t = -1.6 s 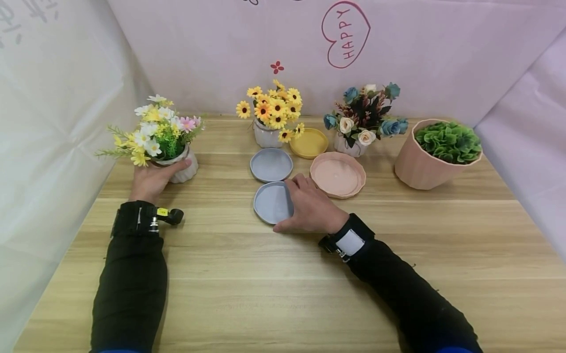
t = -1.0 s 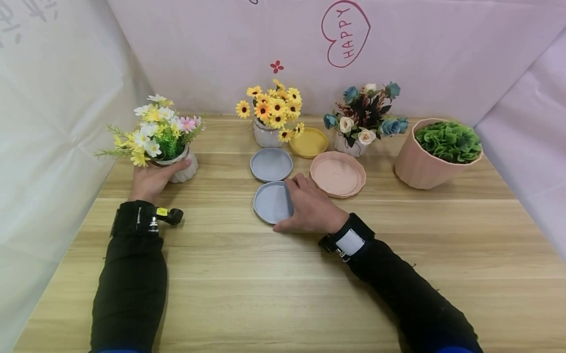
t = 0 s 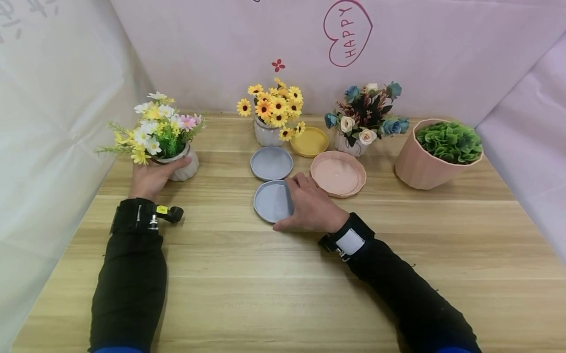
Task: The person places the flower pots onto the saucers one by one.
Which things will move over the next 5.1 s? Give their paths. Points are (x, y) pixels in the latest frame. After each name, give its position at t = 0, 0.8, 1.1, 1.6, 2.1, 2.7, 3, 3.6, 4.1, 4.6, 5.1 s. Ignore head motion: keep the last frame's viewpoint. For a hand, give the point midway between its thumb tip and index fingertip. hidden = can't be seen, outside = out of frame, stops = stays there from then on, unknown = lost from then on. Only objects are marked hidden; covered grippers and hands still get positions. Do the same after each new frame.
pot of white, yellow and pink daisies: (168, 141) (178, 143) (182, 145) (188, 145) (197, 147) (209, 149) (216, 150) (234, 156) (249, 161) (267, 169) (275, 174)
left hand: (178, 143) (188, 144) (190, 146) (197, 148) (206, 149) (220, 151) (229, 153) unknown

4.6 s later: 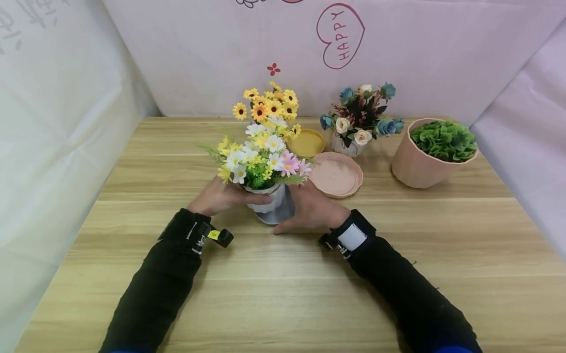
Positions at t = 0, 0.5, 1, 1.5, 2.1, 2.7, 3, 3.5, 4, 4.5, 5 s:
pot of white, yellow and pink daisies: (263, 171) (271, 176) (275, 179) (274, 180) (274, 182) (265, 185) (256, 186) (242, 185) (227, 182) (210, 170) (199, 162)
blue-grey saucer: (274, 209) (277, 211) (277, 211) (277, 212) (276, 212) (269, 214) (261, 215) (248, 213) (234, 210) (216, 200) (207, 192)
left hand: (275, 178) (284, 183) (287, 182) (287, 184) (288, 187) (280, 191) (270, 193) (252, 189) (239, 185) (224, 177) (207, 168)

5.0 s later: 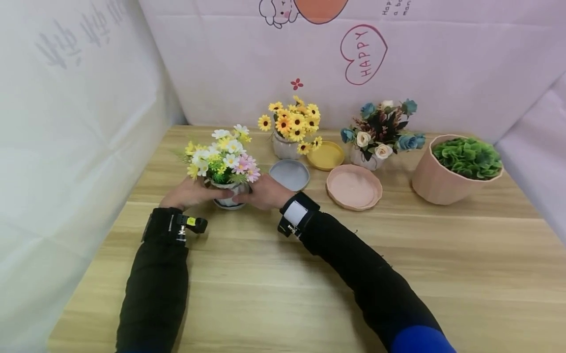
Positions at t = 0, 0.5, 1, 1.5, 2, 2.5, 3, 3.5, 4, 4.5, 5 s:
pot of white, yellow and pink daisies: (225, 169) (214, 157) (207, 146) stops
blue-grey saucer: (231, 197) (220, 185) (213, 174) (213, 169) stops
blue-grey saucer: (289, 176) (289, 176) (289, 176) (289, 176) (288, 176) (296, 181) (307, 201) (317, 221) (324, 218) stops
left hand: (232, 174) (221, 164) (211, 158) (213, 159) (232, 169) (256, 162) (272, 155) (284, 143) (298, 137) stops
right hand: (237, 184) (227, 171) (221, 160) (235, 162) (288, 174) (296, 182) (303, 203) (308, 224) stops

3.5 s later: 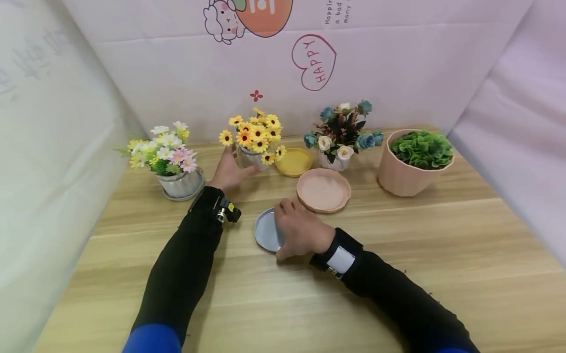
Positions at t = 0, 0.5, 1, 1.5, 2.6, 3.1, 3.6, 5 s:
pot of small sunflowers: (255, 141) (254, 142) (254, 142) (253, 145) (245, 159) (239, 167) (237, 175) (227, 191)
left hand: (250, 154) (263, 147) (262, 146) (261, 146) (254, 160) (249, 169) (250, 177) (233, 198)

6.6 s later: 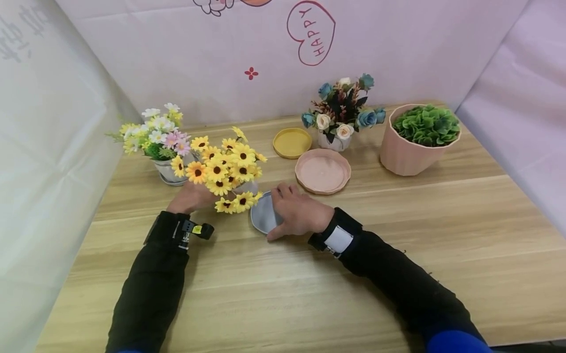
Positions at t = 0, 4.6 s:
pot of small sunflowers: (227, 174) (251, 192)
left hand: (232, 185) (250, 194)
right hand: (274, 215) (265, 197)

